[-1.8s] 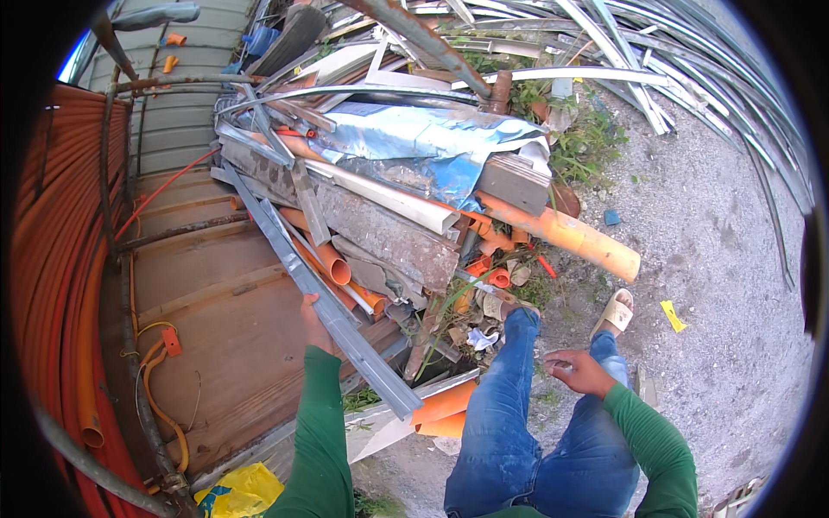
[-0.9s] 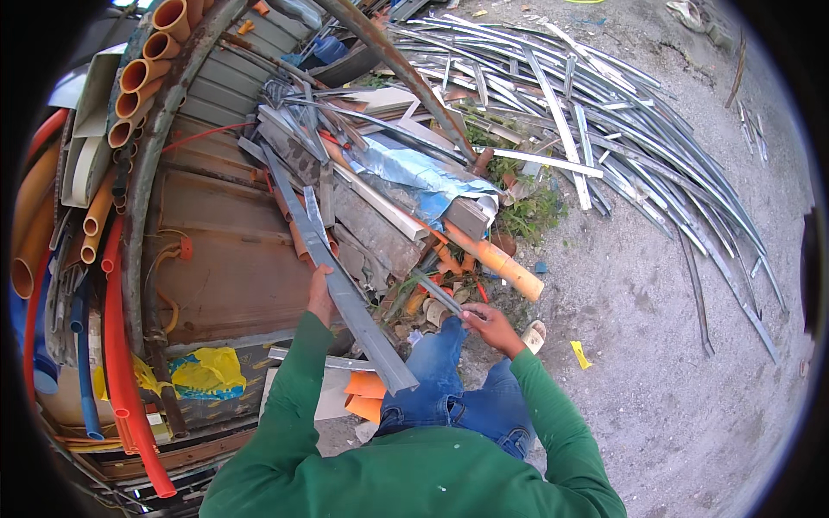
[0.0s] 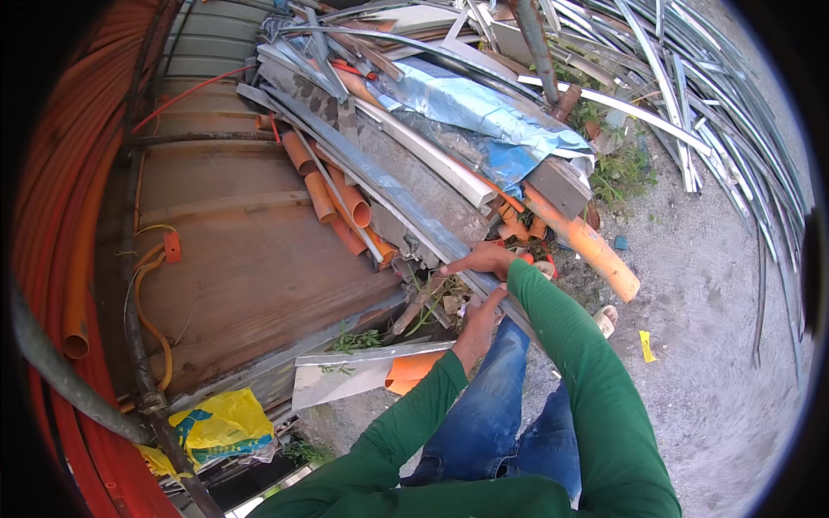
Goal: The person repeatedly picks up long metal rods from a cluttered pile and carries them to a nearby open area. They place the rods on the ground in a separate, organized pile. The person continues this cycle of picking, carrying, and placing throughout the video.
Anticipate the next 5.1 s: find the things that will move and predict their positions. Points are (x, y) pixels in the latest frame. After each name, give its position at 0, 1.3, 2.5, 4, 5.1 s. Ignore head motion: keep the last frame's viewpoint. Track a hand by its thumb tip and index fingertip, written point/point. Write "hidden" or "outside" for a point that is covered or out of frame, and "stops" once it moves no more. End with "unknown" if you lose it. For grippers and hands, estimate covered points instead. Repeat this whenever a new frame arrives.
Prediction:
long silver metal channels: (408, 214) (380, 251) (360, 215) (687, 402) hidden
left hand: (501, 290)/(500, 289) (361, 213)/(375, 209) (327, 171)/(333, 168) (696, 417)/(701, 395) unknown
right hand: (452, 270)/(465, 267) (416, 301)/(424, 279) (373, 229)/(378, 203) (712, 484)/(722, 473) unknown

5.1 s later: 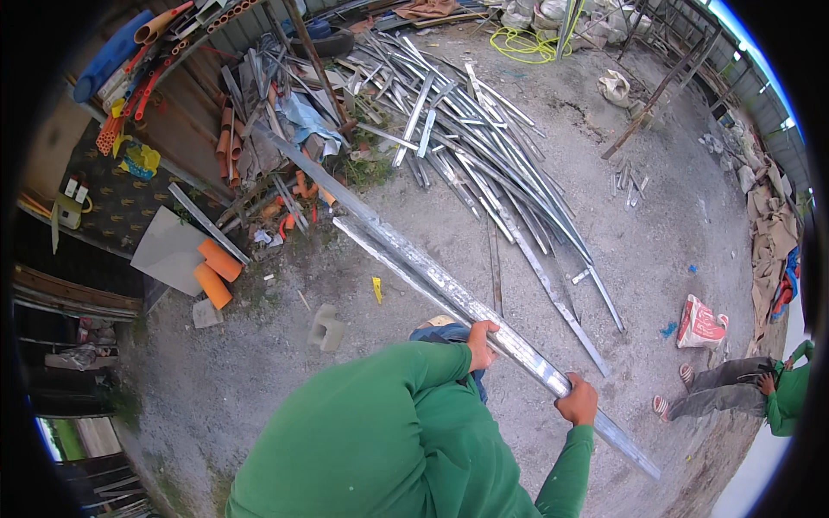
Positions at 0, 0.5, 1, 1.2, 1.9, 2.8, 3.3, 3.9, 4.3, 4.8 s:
long silver metal channels: (447, 291) (495, 323) (541, 346) (536, 339) (518, 265) (498, 210) (495, 129) (457, 151) stops
left hand: (496, 323)/(504, 325) (564, 368)/(568, 365) (613, 402)/(614, 398) (617, 417)/(618, 414) (606, 374)/(608, 375) (586, 251)/(584, 260) (550, 139)/(546, 148) (426, 275)/(407, 276) (446, 308)/(434, 317) (434, 346)/(424, 347)
right hand: (566, 394)/(569, 375) (620, 428)/(624, 412) (651, 454)/(657, 441) (649, 470)/(656, 456) (629, 437)/(639, 424) (630, 315)/(638, 306) (590, 200)/(596, 192) (559, 277)/(568, 276) (569, 405)/(572, 404) (567, 346)/(563, 347)

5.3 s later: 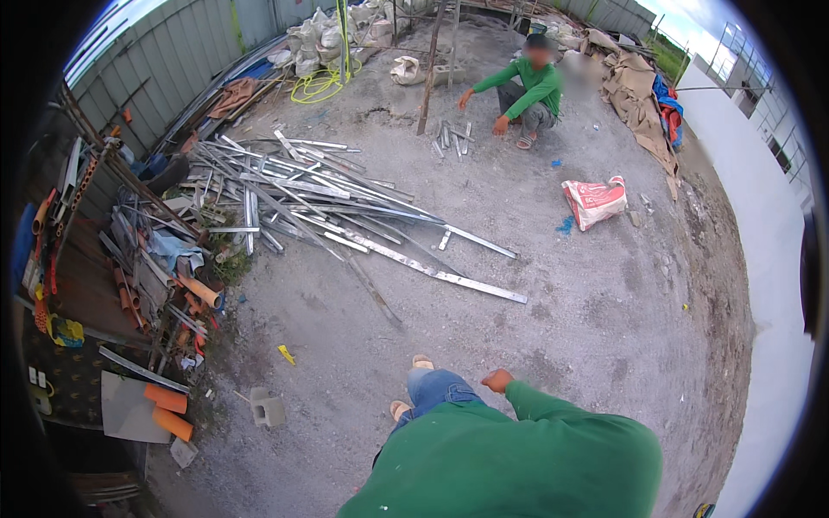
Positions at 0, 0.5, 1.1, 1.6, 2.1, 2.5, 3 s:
left hand: (352, 466)/(359, 471) (370, 486)/(376, 486) outside outside outside (257, 517)/outside (174, 461)/(179, 464)
right hand: (478, 382)/(484, 384) (507, 391)/(506, 390) (505, 418)/(508, 415) (430, 408)/(435, 407) (371, 426)/(381, 423) (249, 369)/(255, 362) (296, 440)/(298, 434)

